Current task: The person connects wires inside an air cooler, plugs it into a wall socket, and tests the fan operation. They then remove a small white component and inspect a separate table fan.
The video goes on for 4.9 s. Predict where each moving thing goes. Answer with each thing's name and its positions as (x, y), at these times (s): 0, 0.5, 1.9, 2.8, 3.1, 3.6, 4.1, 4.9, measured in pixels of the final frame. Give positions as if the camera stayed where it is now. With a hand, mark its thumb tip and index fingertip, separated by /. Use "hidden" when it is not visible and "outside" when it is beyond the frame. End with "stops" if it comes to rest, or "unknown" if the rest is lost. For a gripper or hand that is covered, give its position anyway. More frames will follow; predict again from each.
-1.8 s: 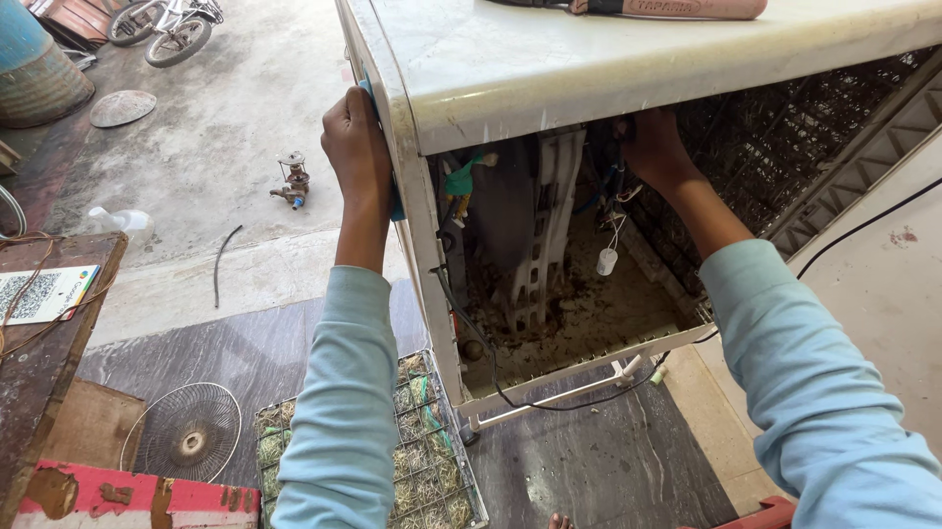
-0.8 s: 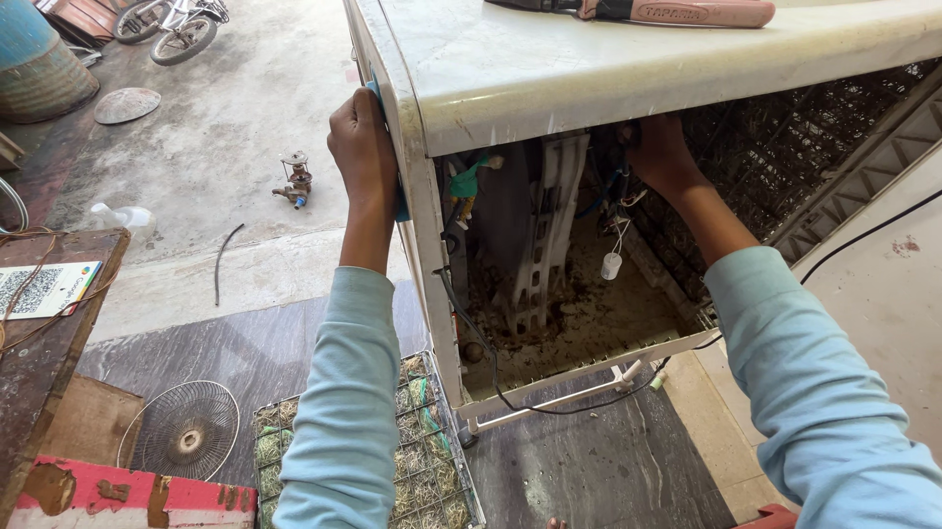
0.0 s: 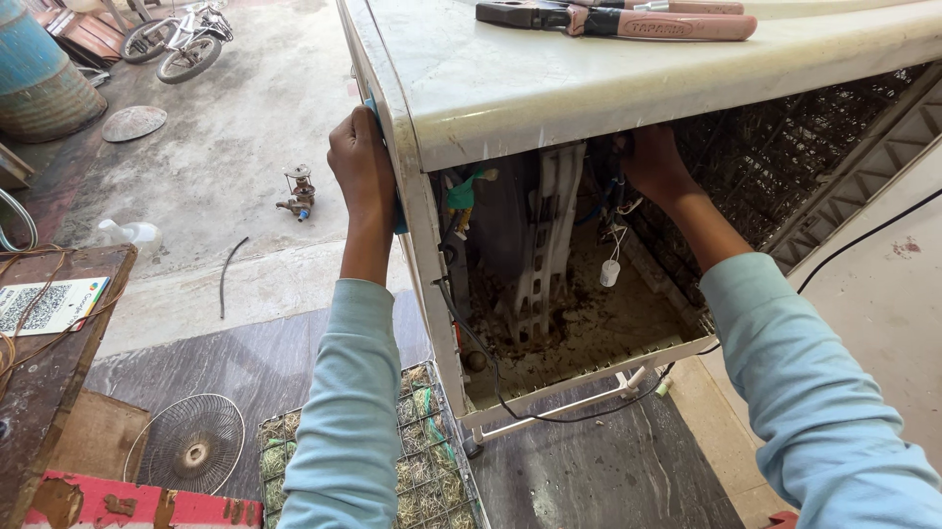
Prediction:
left hand: (358, 106)/(374, 148) (360, 104)/(376, 147) (345, 104)/(366, 148) (333, 119)/(351, 140) (338, 123)/(354, 136) (335, 125)/(351, 140) (336, 131)/(351, 139) (584, 198)/(581, 191)
right hand: (623, 142)/(623, 135) (622, 142)/(623, 126) (619, 145)/(619, 137) (585, 157)/(596, 123) (584, 154)/(594, 122) (578, 159)/(594, 124) (581, 161)/(593, 131) (590, 160)/(596, 126)

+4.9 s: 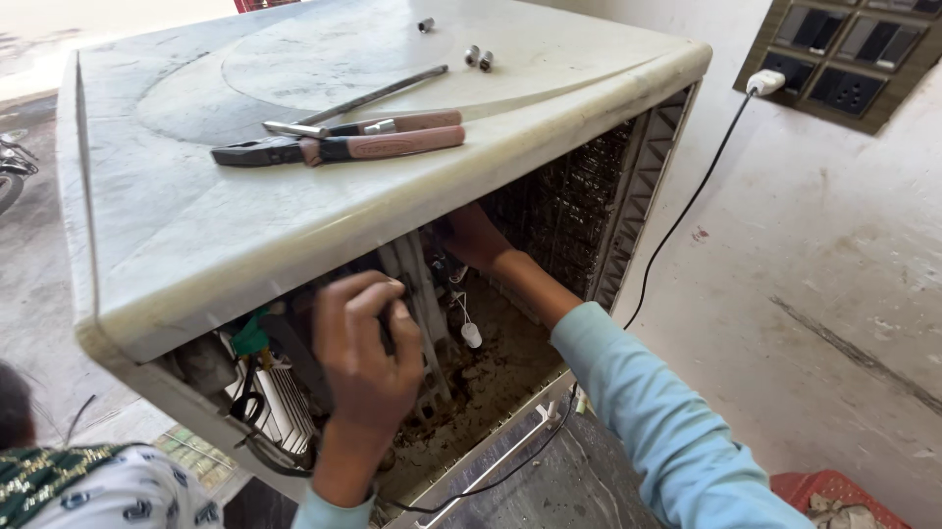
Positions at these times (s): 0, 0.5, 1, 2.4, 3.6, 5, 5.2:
white plug on black cord: (765, 82) (765, 82) (765, 82) (765, 82) (676, 200) hidden hidden
left hand: (396, 293)/(392, 287) (459, 289)/(441, 273) (502, 338)/(481, 312) (661, 213)/(652, 213) (648, 214)/(633, 228) (507, 384)/(510, 375) (520, 393)/(518, 386)
right hand: (433, 228)/(428, 197) (448, 247)/(442, 209) (529, 296)/(532, 269) (641, 205)/(631, 213) (733, 141)/(719, 157) (527, 348)/(523, 333) (520, 372)/(519, 365)

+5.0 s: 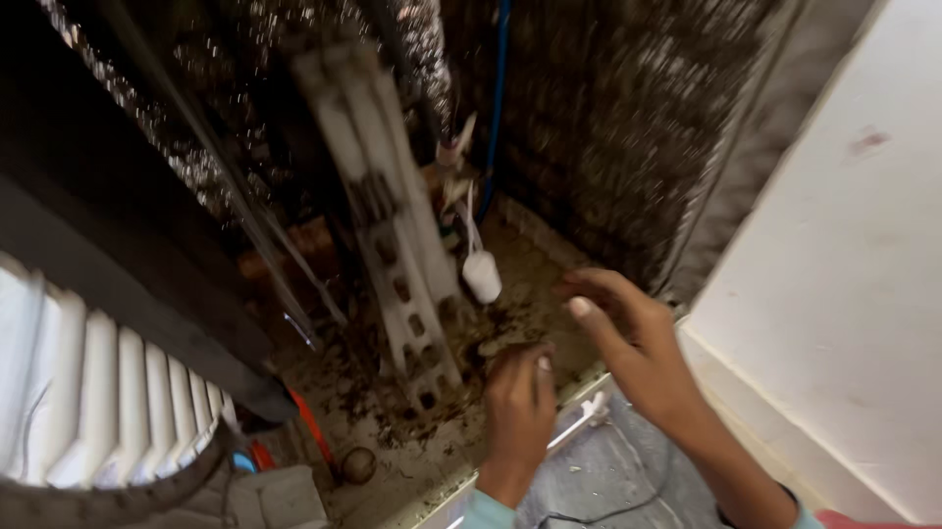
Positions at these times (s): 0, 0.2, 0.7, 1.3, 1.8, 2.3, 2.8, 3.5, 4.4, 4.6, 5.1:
white cylindrical capacitor with two leads: (481, 276) (481, 276) (487, 273) (489, 316) (498, 316) (570, 321) (523, 377) (567, 313) (545, 322) stops
left hand: (542, 368)/(547, 355) (561, 381)/(558, 371) (494, 265)/(442, 258) (452, 289)/(455, 271) (462, 268)/(465, 280) (417, 222)/(419, 210) (469, 119)/(462, 119) (579, 315)/(554, 293) (532, 296)/(523, 271) (532, 297)/(524, 275) (525, 300)/(519, 282)
right hand: (579, 312)/(572, 289) (563, 351)/(562, 341) (532, 296)/(528, 265) (499, 276)/(485, 263) (474, 266)/(471, 254) (566, 265)/(558, 283) (519, 332)/(522, 350) (595, 277)/(583, 290) (566, 289)/(569, 277) stops

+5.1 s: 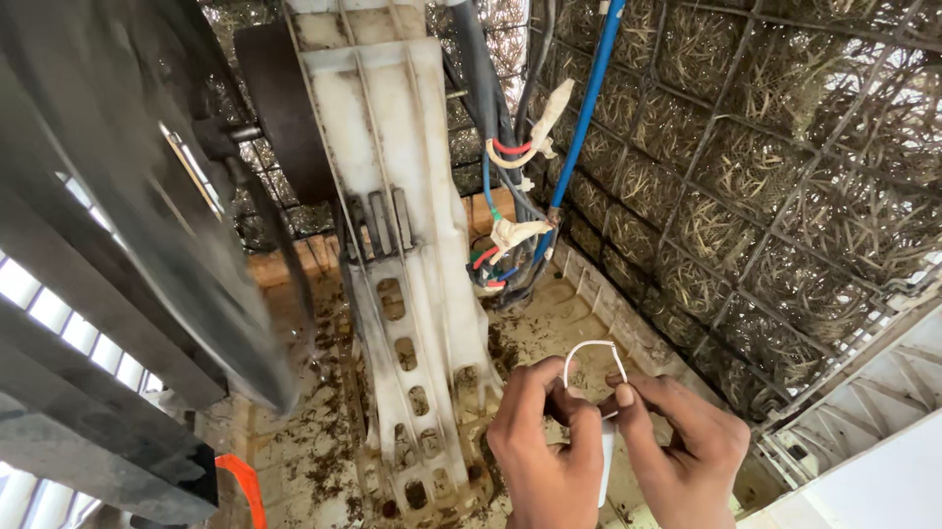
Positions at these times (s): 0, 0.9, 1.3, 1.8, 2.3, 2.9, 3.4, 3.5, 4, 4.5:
white cylindrical capacitor with two leads: (605, 458) (579, 414) (548, 414) (537, 412) (590, 362) (627, 345) (597, 348) (593, 349) (619, 419) (593, 411)
left hand: (573, 395)/(568, 368) (552, 359)/(547, 349) (512, 342)/(516, 328) (485, 352)/(492, 346) (516, 346)/(513, 355) (569, 346)/(561, 320) (559, 339)/(557, 332) (560, 337)/(558, 329) (609, 382)/(604, 369) (578, 362)/(558, 313)
right hand: (628, 390)/(632, 379) (606, 382)/(590, 358) (562, 459)/(578, 390) (565, 454)/(586, 417) (634, 379)/(610, 380) (686, 334)/(649, 377) (699, 326)/(679, 372) (703, 323)/(686, 353) (609, 381)/(608, 344) (578, 360)/(587, 332)

